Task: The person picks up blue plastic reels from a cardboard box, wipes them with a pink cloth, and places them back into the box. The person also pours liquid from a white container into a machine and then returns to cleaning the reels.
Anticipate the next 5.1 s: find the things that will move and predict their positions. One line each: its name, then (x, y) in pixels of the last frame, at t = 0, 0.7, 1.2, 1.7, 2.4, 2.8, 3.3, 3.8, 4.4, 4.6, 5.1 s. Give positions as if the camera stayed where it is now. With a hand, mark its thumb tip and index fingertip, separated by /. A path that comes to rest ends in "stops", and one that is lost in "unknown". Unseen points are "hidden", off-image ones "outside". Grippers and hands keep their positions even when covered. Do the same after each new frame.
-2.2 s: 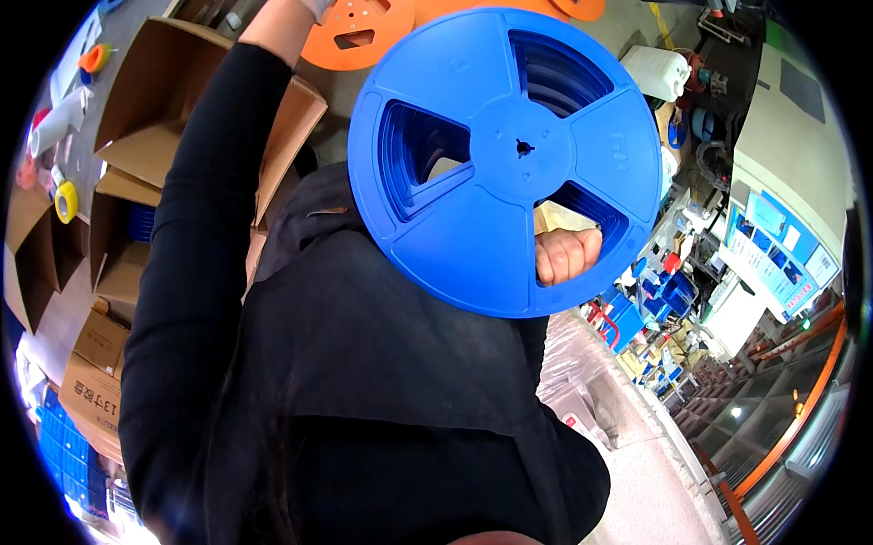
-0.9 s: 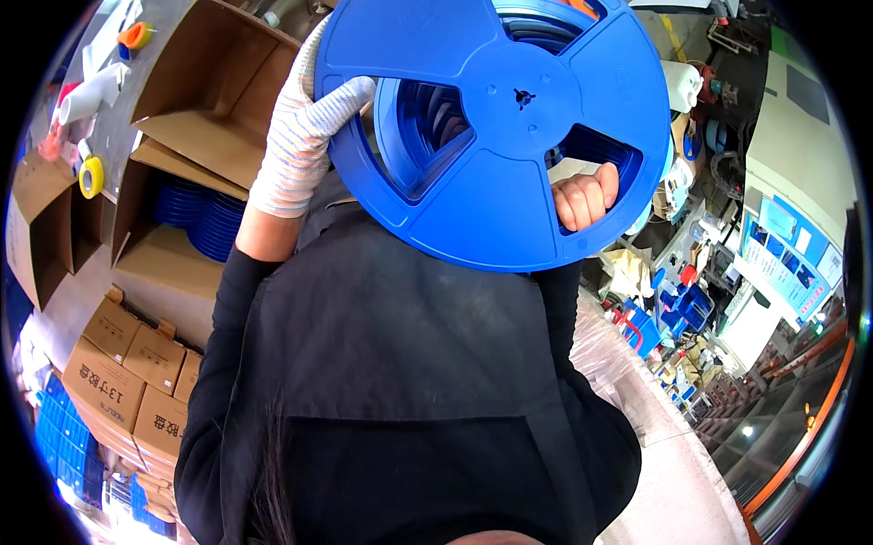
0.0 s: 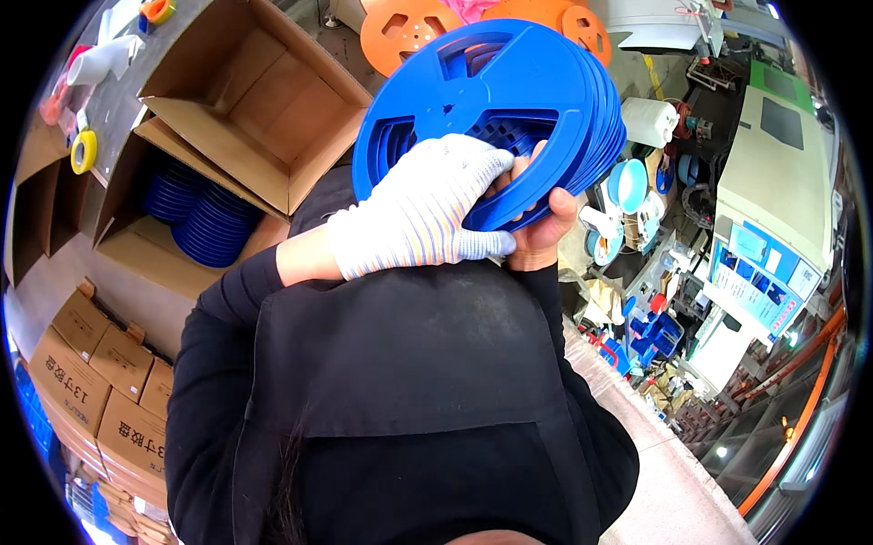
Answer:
stack of blue plastic reels: (516, 125) (503, 148) (508, 152) (497, 141) (489, 128) (477, 117) (497, 119) (492, 138) (477, 136) (439, 113) (420, 172)
blue plastic reel: (450, 109) (428, 117) (457, 115) (446, 110) (453, 89) (434, 100) (450, 89) (430, 112) (401, 107) (403, 68) (376, 54)
left hand: (495, 218)/(506, 169) (346, 87)/(366, 91) (394, 186)/(407, 150) (405, 156)/(409, 127) (442, 84)/(446, 89) (451, 113)/(443, 67) (427, 140)/(440, 108) (403, 125)/(419, 98) (365, 121)/(381, 96) (368, 93)/(388, 71) (307, 42)/(319, 32)
right hand: (563, 195)/(538, 184) (558, 206)/(531, 186) (562, 115)/(532, 109) (532, 127)/(517, 117) (442, 147)/(444, 122) (452, 129)/(457, 116) (494, 96)/(481, 85) (531, 116)/(511, 103) (516, 112)/(493, 100) (472, 84)/(449, 77) (418, 188)/(416, 189)

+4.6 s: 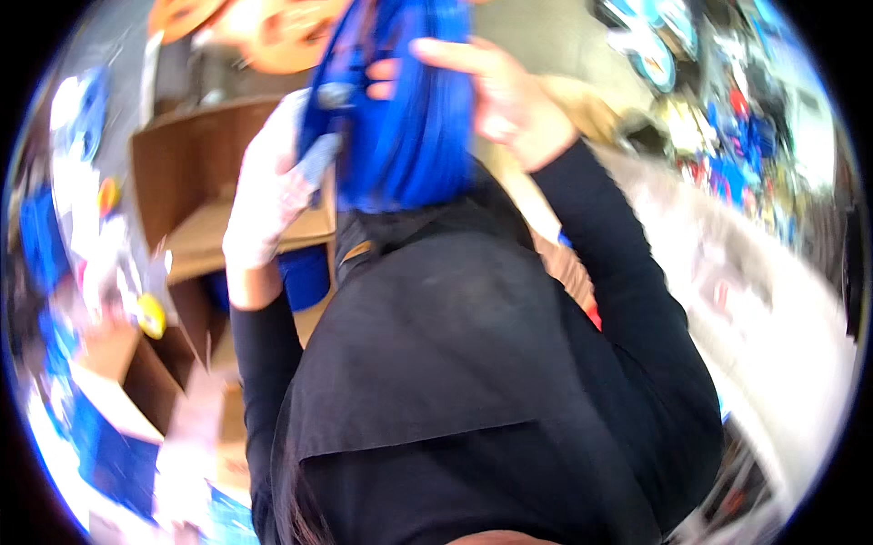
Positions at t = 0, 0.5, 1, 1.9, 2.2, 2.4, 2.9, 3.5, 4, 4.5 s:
stack of blue plastic reels: (416, 102) (447, 145) (512, 290) (521, 284) (546, 305) (553, 315) (538, 306) (495, 349) (504, 349) (516, 332)
blue plastic reel: (338, 93) (312, 71) (534, 153) (537, 175) (533, 174) (533, 174) hidden hidden hidden hidden
blue plastic reel: hidden (427, 136) (498, 275) (505, 268) (534, 295) (549, 310) (545, 298) (493, 345) (503, 345) (514, 327)
left hand: (331, 141)/(329, 99) (241, 122)/(243, 99) (522, 147)/(525, 128) (550, 211)/(547, 176) (504, 176)/(503, 159) (461, 164)/(459, 152) (337, 227)/(337, 207) (365, 369)/(353, 372) (493, 363)/(490, 348) (465, 336)/(469, 315)
right hand: (424, 49)/(394, 53) (455, 163)/(454, 163) (517, 310)/(513, 304) (521, 316)/(516, 305) (570, 355)/(560, 339) (588, 387)/(579, 370) (603, 372)/(592, 351) (609, 392)/(594, 373) stops

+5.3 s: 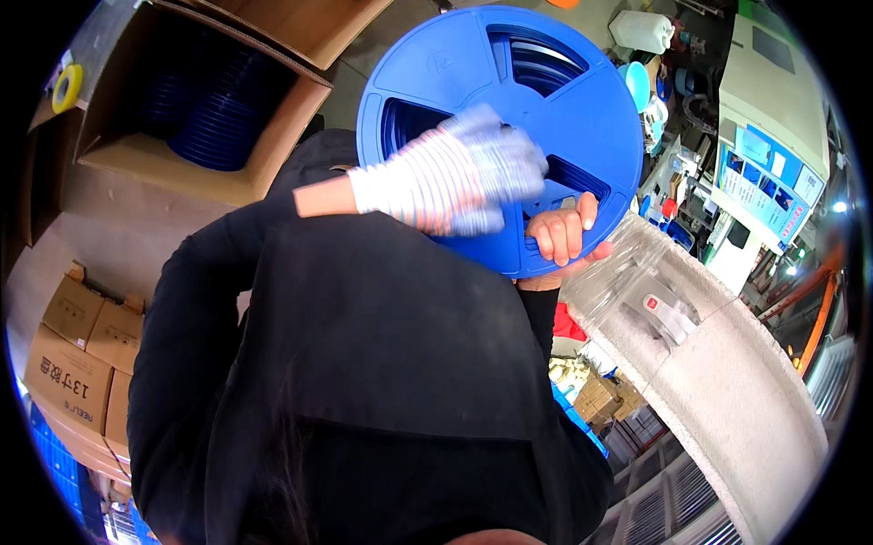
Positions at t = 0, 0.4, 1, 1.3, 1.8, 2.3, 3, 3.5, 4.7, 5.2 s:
stack of blue plastic reels: (502, 144) (502, 152) (507, 154) (509, 153) (516, 141) (521, 148) (503, 162) (490, 133) (453, 84) (402, 61)
blue plastic reel: (505, 134) (505, 141) (514, 148) (516, 141) (522, 105) (412, 53) (368, 24) (313, 25) (198, 138) (177, 160)
blue plastic reel: hidden hidden hidden hidden hidden (499, 128) (481, 136) (482, 114) (449, 68) (396, 51)
left hand: (486, 181)/(524, 149) (502, 179)/(529, 156) (285, 67)/(289, 58) (295, 72)/(305, 70) (386, 165)/(431, 140) (318, 137)/(329, 117) (276, 137)/(291, 116) (235, 136)/(250, 113) (172, 242)/(175, 205) (167, 276)/(161, 241)
right hand: (613, 252)/(590, 232) (605, 260)/(584, 241) (606, 268)/(586, 249) (611, 260)/(591, 242) (639, 229)/(616, 200) (603, 138)/(570, 121) (576, 158)/(558, 145) (608, 178)/(572, 157) (595, 113)/(560, 98) (543, 43)/(505, 44)

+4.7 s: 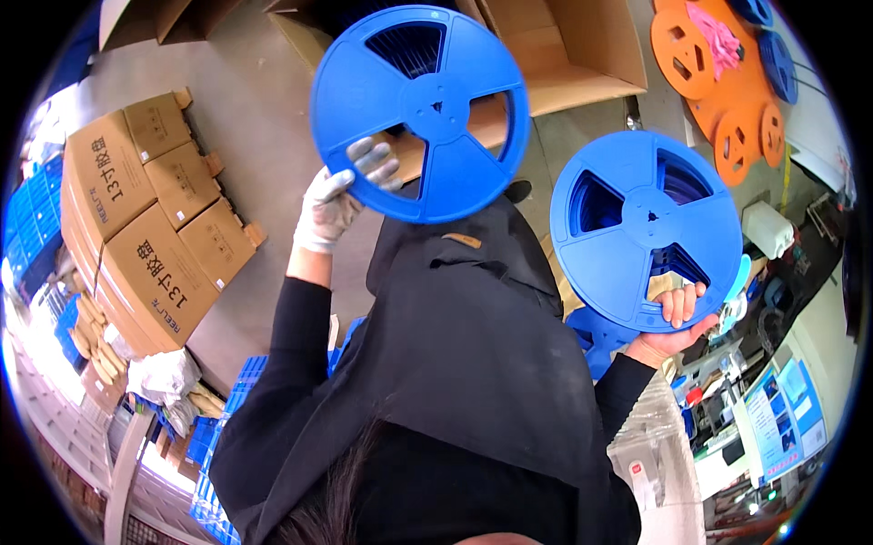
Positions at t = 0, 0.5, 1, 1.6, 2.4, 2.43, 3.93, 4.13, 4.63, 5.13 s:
stack of blue plastic reels: (645, 229) (623, 183) (614, 174) (610, 163) (613, 186) (612, 187) (628, 185) (630, 197) (620, 227) (618, 233)
blue plastic reel: (436, 106) (402, 105) (384, 95) (379, 112) (353, 67) (352, 65) hidden hidden hidden hidden
blue plastic reel: (651, 215) (624, 171) (617, 161) (608, 150) (612, 173) (612, 175) (631, 175) (633, 188) (619, 217) (621, 224)
left hand: (349, 171)/(368, 139) (318, 194)/(331, 158) (310, 185)/(324, 153) (297, 190)/(303, 167) (352, 81)/(354, 75) (353, 74)/(355, 68) (489, 183)/(533, 168) (495, 196)/(537, 177) (572, 227)/(596, 185) (576, 251)/(603, 221)
right hand: (716, 320)/(702, 292) (719, 249)/(697, 230) (725, 230)/(699, 213) (722, 216)/(693, 200) (717, 244)/(689, 225) (717, 245)/(689, 227) (736, 302)/(712, 278) (732, 314)/(710, 290) (703, 346)/(682, 325) (697, 349)/(678, 330)

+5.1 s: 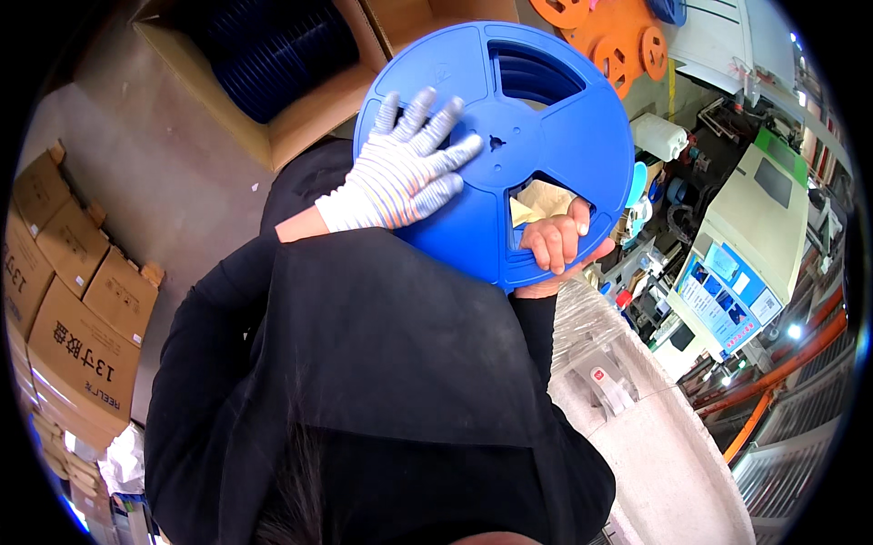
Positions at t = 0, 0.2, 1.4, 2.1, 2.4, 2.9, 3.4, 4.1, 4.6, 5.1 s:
stack of blue plastic reels: (494, 153) (497, 153) (508, 140) (504, 85) (493, 81) (497, 122) (479, 117) (461, 100) (460, 96) (492, 82)
blue plastic reel: (495, 143) (498, 143) (517, 130) (491, 56) (350, 60) (285, 40) (251, 33) (216, 83) (220, 61) hidden
blue plastic reel: hidden hidden hidden hidden (453, 79) (471, 105) (462, 94) (440, 88) (442, 87) (485, 66)
left hand: (454, 181)/(474, 144) (448, 143)/(460, 95) (297, 76)/(285, 54) (430, 70)/(414, 34) (364, 66)/(383, 46) (242, 80)/(327, 46) (215, 75)/(296, 37) (223, 81)/(224, 78) (217, 55)/(233, 55) (232, 102)/(238, 110)
right hand: (613, 245)/(585, 232) (612, 242)/(584, 230) (623, 233)/(598, 222) (647, 151)/(596, 116) (541, 108)/(510, 91) (550, 121)/(529, 104) (546, 118)/(527, 98) (543, 105)/(515, 98) (545, 106)/(520, 101) (601, 110)/(573, 102)

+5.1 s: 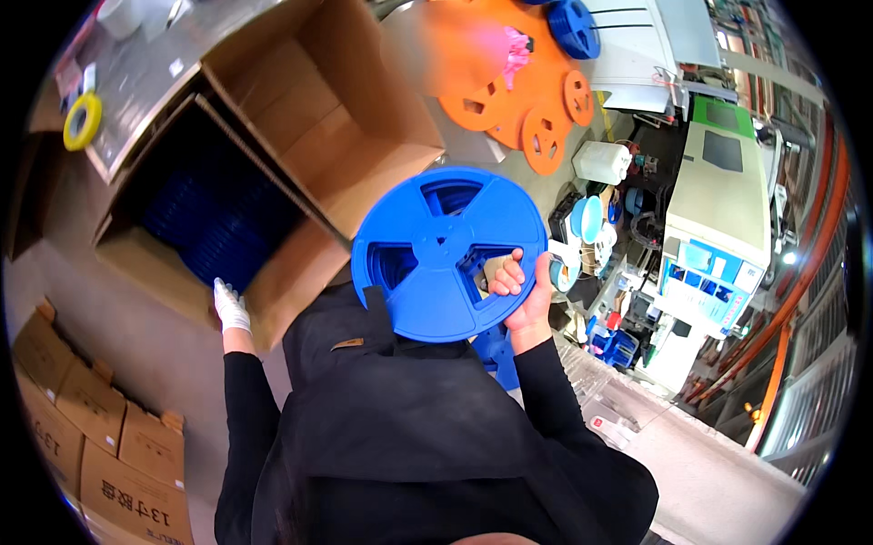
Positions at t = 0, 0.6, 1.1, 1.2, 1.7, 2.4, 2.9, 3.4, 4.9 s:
stack of blue plastic reels: (450, 255) (560, 158) (576, 170) (582, 161) (590, 136) (602, 155) (603, 173) (592, 163) (555, 134)
blue plastic reel: (441, 240) (551, 157) (568, 166) (576, 157) (588, 131) (601, 149) (603, 166) (596, 152) (480, 141)
pink cloth: (510, 57) (510, 57) (517, 55) (534, 49) (608, 135) (617, 145) (638, 160) (468, 133) (514, 243)
left hand: (214, 278)/(219, 278) (469, 74)/(470, 62) (502, 53)/(500, 45) (516, 54)/(514, 44) (599, 168)/(614, 155) (607, 182)/(628, 157) (627, 178)/(640, 159) (429, 134)/(430, 103) (479, 252)/(460, 238)
right hand: (548, 251)/(522, 255) (593, 192)/(589, 189) (605, 197)/(600, 193) (612, 189)/(606, 185) (634, 167)/(625, 161) (648, 194)/(640, 184) (648, 214)/(642, 210) (659, 204)/(650, 194) (584, 105)/(566, 111)

